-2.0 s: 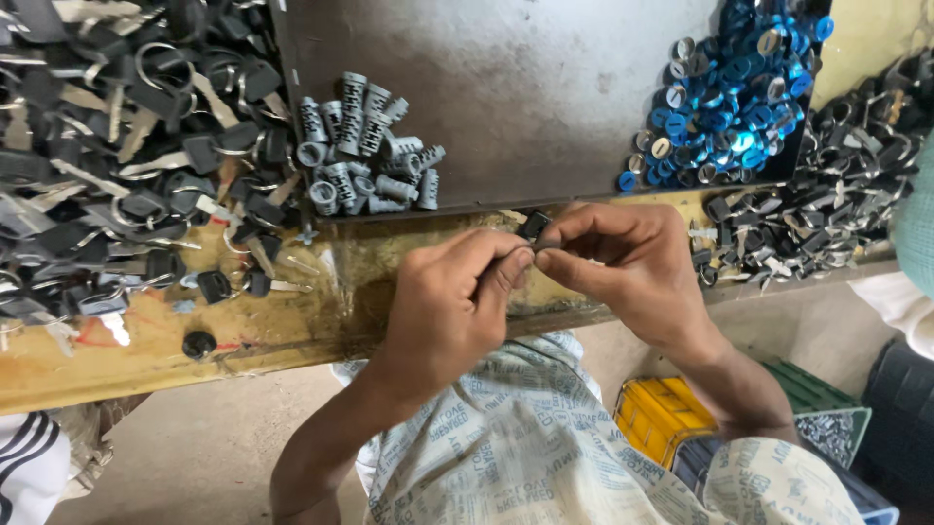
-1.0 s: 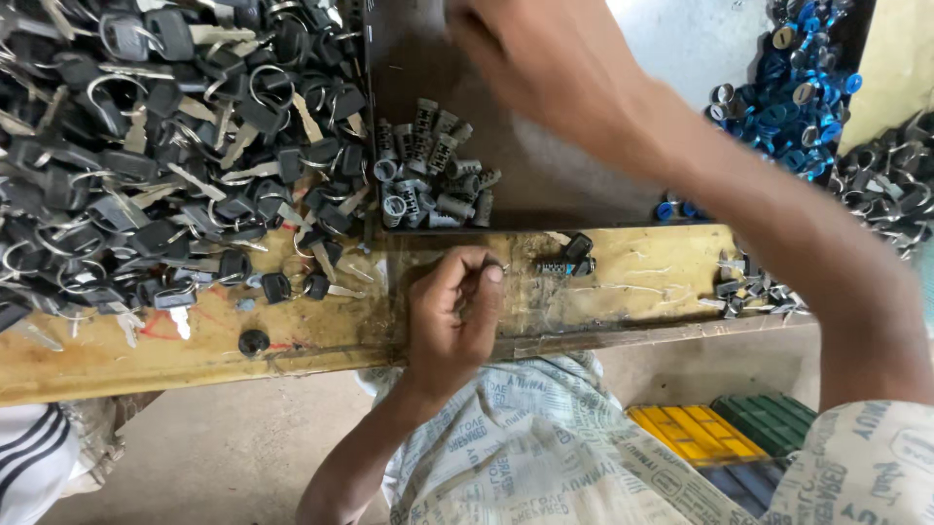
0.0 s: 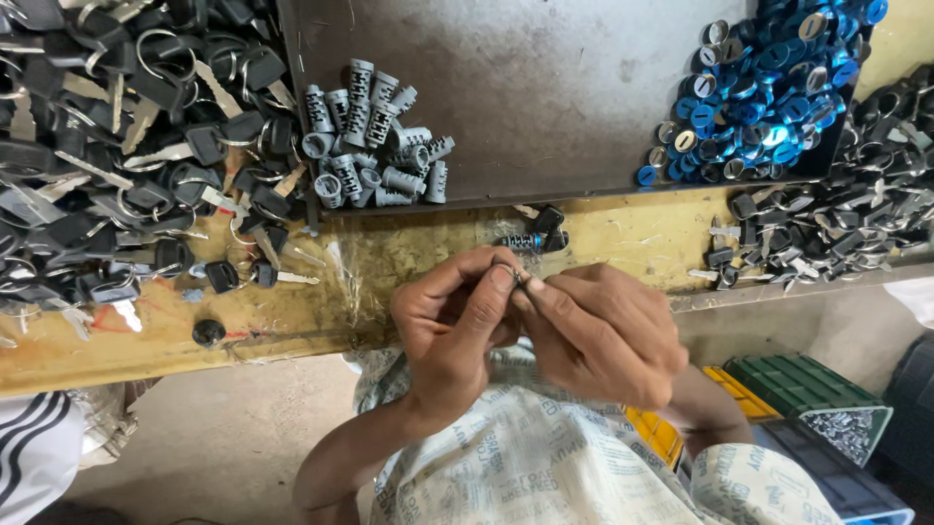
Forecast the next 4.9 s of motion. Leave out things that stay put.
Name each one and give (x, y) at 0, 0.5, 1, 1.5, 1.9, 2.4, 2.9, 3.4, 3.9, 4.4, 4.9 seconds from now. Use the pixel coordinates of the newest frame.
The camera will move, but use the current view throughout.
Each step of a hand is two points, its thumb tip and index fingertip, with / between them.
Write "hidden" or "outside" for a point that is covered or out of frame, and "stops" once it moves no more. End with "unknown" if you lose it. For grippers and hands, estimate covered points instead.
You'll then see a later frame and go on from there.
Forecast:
grey lock cylinder: (413, 137) (413, 137) (413, 137) (408, 138) (518, 172) (526, 255) (514, 255) (507, 260) (479, 271) (501, 276) (524, 284)
blue slotted lock cap: hidden hidden hidden hidden hidden hidden hidden hidden hidden (600, 87) (527, 282)
tiny metal lock shutter: (518, 276) (508, 258) (502, 257) (489, 255) (488, 238) (514, 241) hidden hidden hidden hidden hidden
left hand: (500, 279)/(518, 269) (500, 266)/(505, 252) (488, 267)/(503, 262) (479, 259)/(484, 258) (486, 250)/(500, 264) (505, 246)/(511, 257) (501, 252)/(491, 259) (491, 255)/(492, 248) (463, 262)/(463, 258) (493, 265)/(490, 265) (515, 283)/(516, 275)
right hand: (531, 274)/(542, 273) (540, 269)/(528, 254) (520, 269)/(513, 249) (442, 155)/(426, 102) (548, 177)/(529, 160) (544, 254)/(539, 228) (529, 267)/(529, 233) (519, 284)/(533, 251) (689, 33)/(684, 37) (637, 99)/(625, 50) (540, 287)/(547, 267)

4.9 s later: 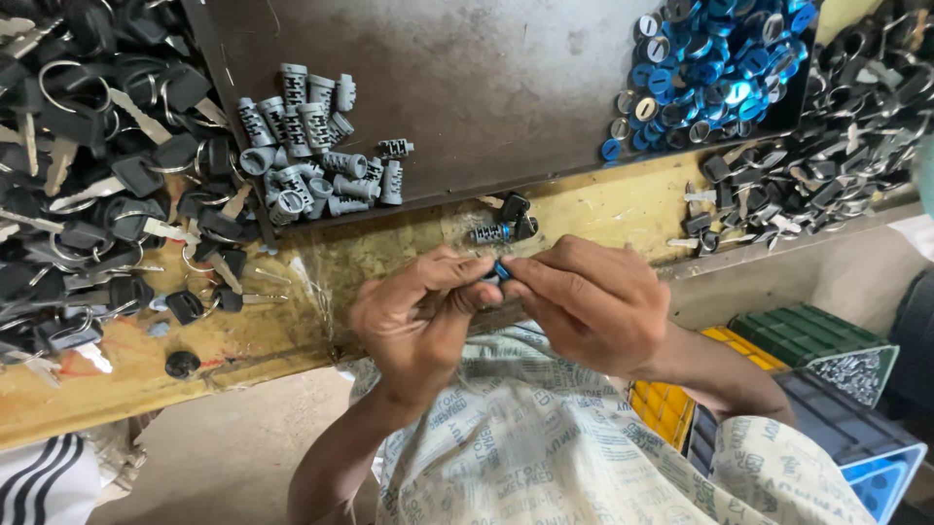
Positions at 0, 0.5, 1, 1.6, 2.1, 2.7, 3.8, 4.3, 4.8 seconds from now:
black-headed key set with a lock cylinder attached: (511, 220) (511, 220) (511, 220) (530, 290) (530, 308) (520, 240) hidden hidden hidden
grey lock cylinder: (489, 276) (435, 287) (382, 297) (436, 291) (456, 304) hidden hidden hidden hidden
blue slotted lock cap: (501, 271) (442, 281) (385, 291) (443, 287) (467, 302) hidden hidden hidden hidden
left hand: (489, 273)/(488, 265) (516, 333)/(520, 321) (377, 297)/(382, 267) (439, 299)/(455, 269) (464, 305)/(462, 285) (470, 270)/(478, 250) (456, 250)/(460, 244) stops
right hand: (514, 275)/(517, 254) (500, 334)/(512, 324) (502, 234)/(538, 205) (518, 287)/(523, 282) (502, 319)/(513, 309) (513, 262)/(503, 247) unknown

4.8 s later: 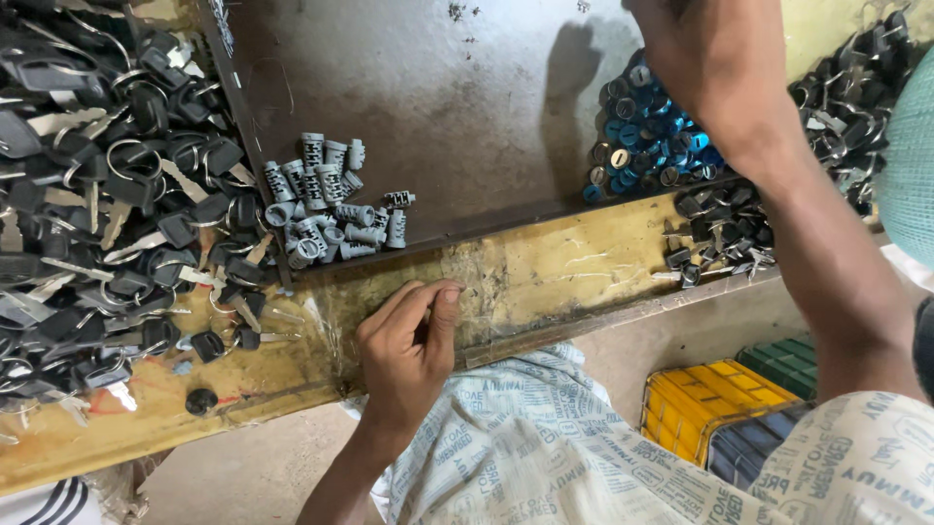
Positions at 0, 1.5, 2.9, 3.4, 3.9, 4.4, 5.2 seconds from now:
tiny metal lock shutter: hidden (517, 291) (468, 272) (458, 272) (480, 281) (471, 282) (451, 282)
left hand: (452, 286)/(455, 285) (498, 296)/(499, 292) (465, 278)/(468, 276) (450, 278)/(464, 275) (471, 289)/(485, 278) (457, 285)/(473, 278) (441, 288)/(449, 284)
right hand: (640, 9)/(633, 15) (537, 271)/(538, 268) (340, 34)/(339, 26) (440, 201)/(443, 189) (495, 280)/(505, 284) (487, 278)/(484, 265) (392, 203)/(394, 182)

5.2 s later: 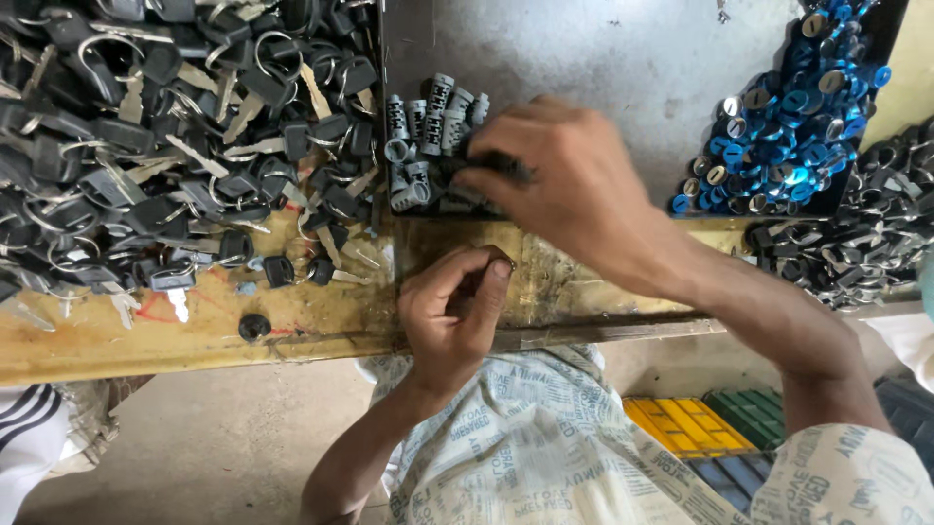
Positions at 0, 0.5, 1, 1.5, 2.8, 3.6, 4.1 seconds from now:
tiny metal lock shutter: (509, 264) (507, 265) (502, 259) (541, 275) hidden hidden hidden
left hand: (500, 268)/(504, 266) (498, 266)/(499, 267) (499, 261)/(505, 269) (526, 277)/(537, 295) (532, 269)/(525, 275) (527, 274)/(535, 267) (531, 277)/(541, 268)
right hand: (475, 173)/(481, 152) (473, 185)/(489, 145) (617, 162)/(600, 121) (556, 292)/(564, 259) (569, 282)/(545, 250) (737, 140)/(750, 129) (647, 146)/(653, 144)

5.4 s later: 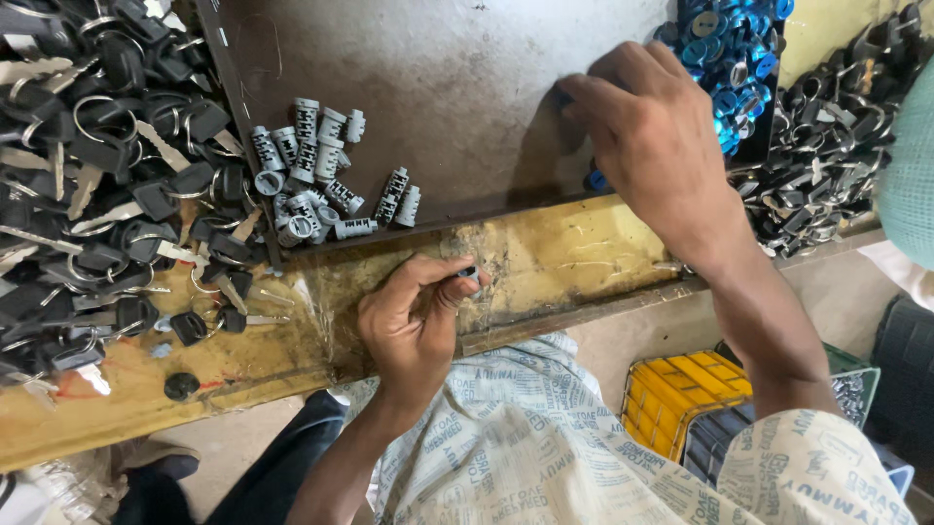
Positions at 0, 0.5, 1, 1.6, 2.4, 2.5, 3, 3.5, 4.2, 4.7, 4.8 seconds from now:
grey lock cylinder: (470, 279) (487, 285) (499, 360) (502, 310) (443, 287) (448, 297) (490, 283) (489, 275) stops
blue slotted lock cap: hidden (506, 274) (514, 293) (521, 311) (457, 287) (463, 296) (483, 284) (503, 271) stops
pair of black-headed keys on a ring: hidden hidden (688, 265) (672, 263) (534, 302) (530, 309) (529, 278) (525, 259) stops
left hand: (468, 273)/(469, 264) (467, 296)/(467, 284) (484, 350)/(491, 324) (496, 309)/(496, 296) (452, 290)/(460, 273) (446, 295)/(459, 279) (496, 288)/(492, 270) (482, 287)/(474, 270) (467, 271)/(473, 266) (457, 273)/(461, 273) (451, 273)/(461, 275)
right hand: (587, 112)/(572, 87) (505, 289)/(510, 269) (474, 364)/(504, 335) (634, 275)/(669, 255) (515, 303)/(519, 283) (515, 312)/(512, 291) (525, 266)/(521, 252) (611, 18)/(612, 4) (531, 52)/(512, 40) (550, 74)/(531, 67) (524, 90)/(521, 84)

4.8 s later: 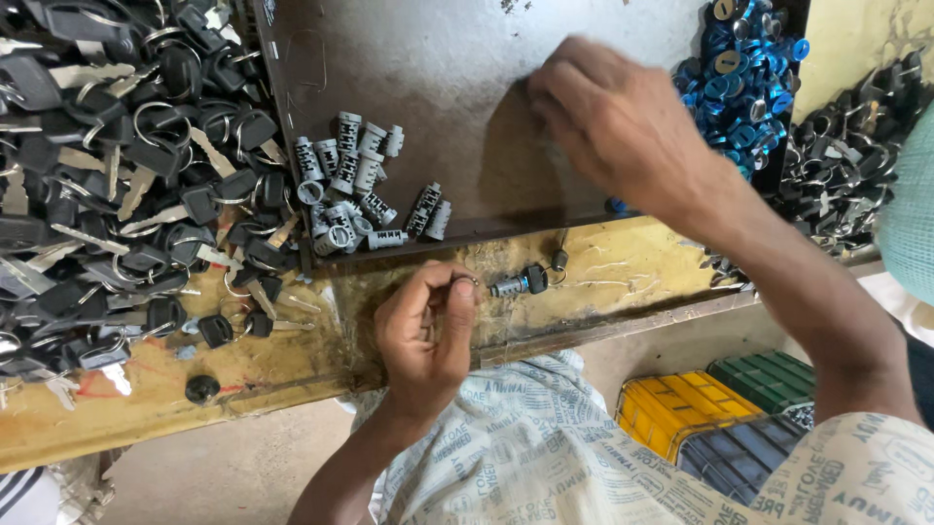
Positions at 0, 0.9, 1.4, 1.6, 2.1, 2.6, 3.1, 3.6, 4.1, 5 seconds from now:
tiny metal lock shutter: hidden (513, 286) (468, 266) (470, 267) (486, 269) (475, 266) (494, 286) (499, 288) (495, 286) hidden
left hand: (468, 285)/(476, 287) (505, 287)/(507, 289) (470, 271)/(478, 280) (466, 271)/(465, 275) (481, 273)/(481, 275) (470, 271)/(472, 273) (477, 289)/(494, 284) (482, 290)/(499, 286) (475, 291)/(492, 281) (459, 288)/(471, 287)
right hand: (546, 111)/(543, 105) (530, 294)/(522, 280) (513, 169)/(500, 159) outside/(424, 3) (440, 31)/(429, 8) unknown

